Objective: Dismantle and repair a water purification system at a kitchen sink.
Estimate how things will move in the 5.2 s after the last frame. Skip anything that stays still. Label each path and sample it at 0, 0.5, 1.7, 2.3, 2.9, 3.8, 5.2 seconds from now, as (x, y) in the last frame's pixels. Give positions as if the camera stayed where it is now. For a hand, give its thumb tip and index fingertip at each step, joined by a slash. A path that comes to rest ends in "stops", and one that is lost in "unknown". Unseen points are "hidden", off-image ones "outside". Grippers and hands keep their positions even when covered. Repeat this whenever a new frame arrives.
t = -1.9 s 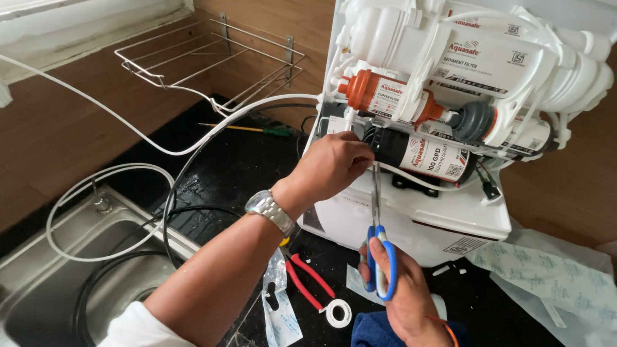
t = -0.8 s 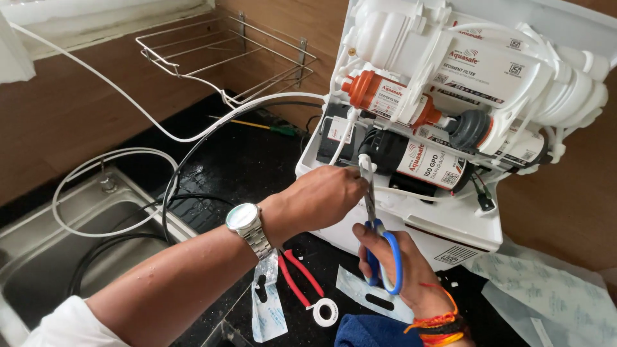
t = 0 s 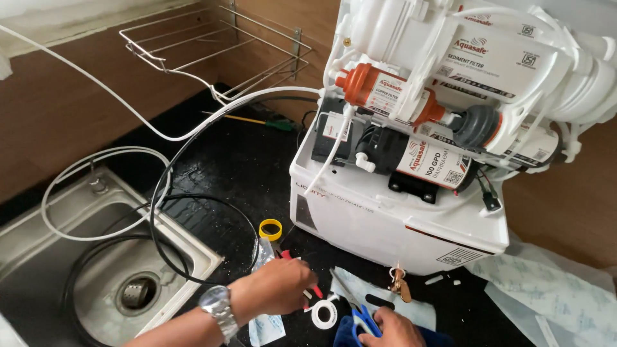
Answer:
white pump tube: (434, 211) (454, 205) (377, 176) (378, 179) (375, 180) (420, 195) (443, 198)
left hand: (308, 298)/(312, 288) (370, 204)/(374, 193) (358, 173)/(364, 161) (358, 175)/(365, 164) (357, 175)/(362, 164) (381, 183)/(362, 160) (392, 189)/(376, 161)
right hand: (366, 338)/(381, 327) (388, 210)/(392, 195) (387, 182)/(383, 171) (386, 184)/(386, 175) (382, 186)/(387, 185) (397, 306)/(405, 296) (536, 156)/(535, 139)

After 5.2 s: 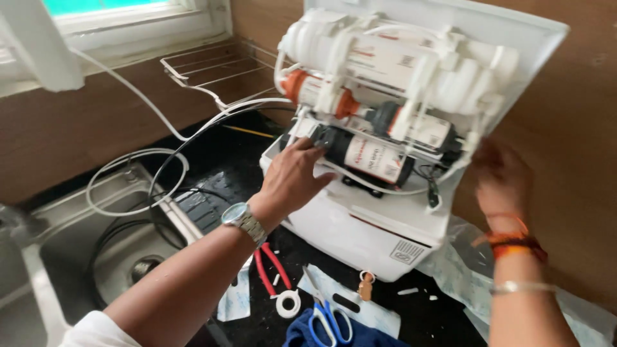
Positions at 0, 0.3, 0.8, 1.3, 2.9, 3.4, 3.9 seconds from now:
white pump tube: (376, 188) (368, 182) (364, 181) (348, 168) hidden hidden hidden
left hand: (333, 178)/(321, 153) (304, 174)/(298, 164) (284, 192)/(291, 165) (263, 138)/(269, 127) (322, 57)/(325, 57) (327, 64)/(326, 61) (309, 69)/(311, 65)
right hand: (484, 162)/(483, 147) (409, 182)/(423, 171) (300, 155)/(310, 159) (296, 153)/(308, 144) unknown

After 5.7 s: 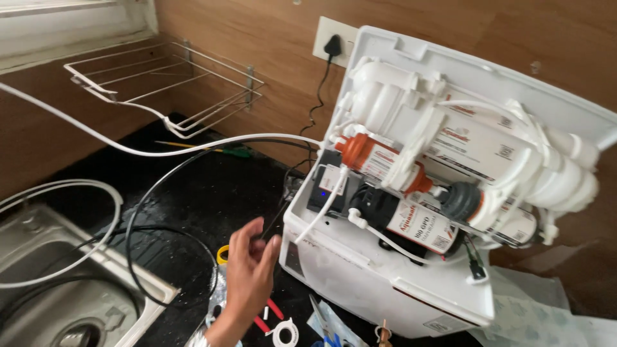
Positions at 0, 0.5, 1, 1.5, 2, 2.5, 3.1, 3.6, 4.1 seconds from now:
blue cloth: hidden hidden (281, 312) (262, 191) (298, 209) (300, 211) (272, 226) (271, 240) (293, 243)

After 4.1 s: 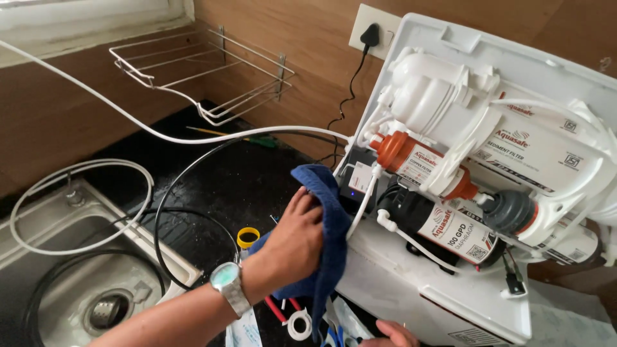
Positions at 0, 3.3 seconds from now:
blue cloth: (323, 236) (369, 337)
left hand: (323, 240)/(334, 222) (313, 91)/(314, 92)
right hand: (376, 341)/(385, 327) outside

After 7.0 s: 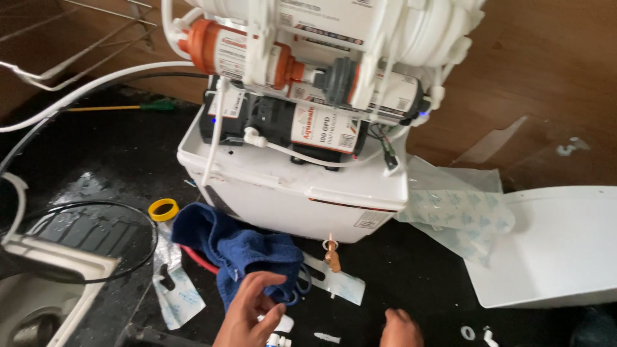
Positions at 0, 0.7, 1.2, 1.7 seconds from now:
left hand: (279, 305)/(279, 276) (271, 236)/(270, 215) (246, 220)/(259, 224) (191, 210)/(211, 218)

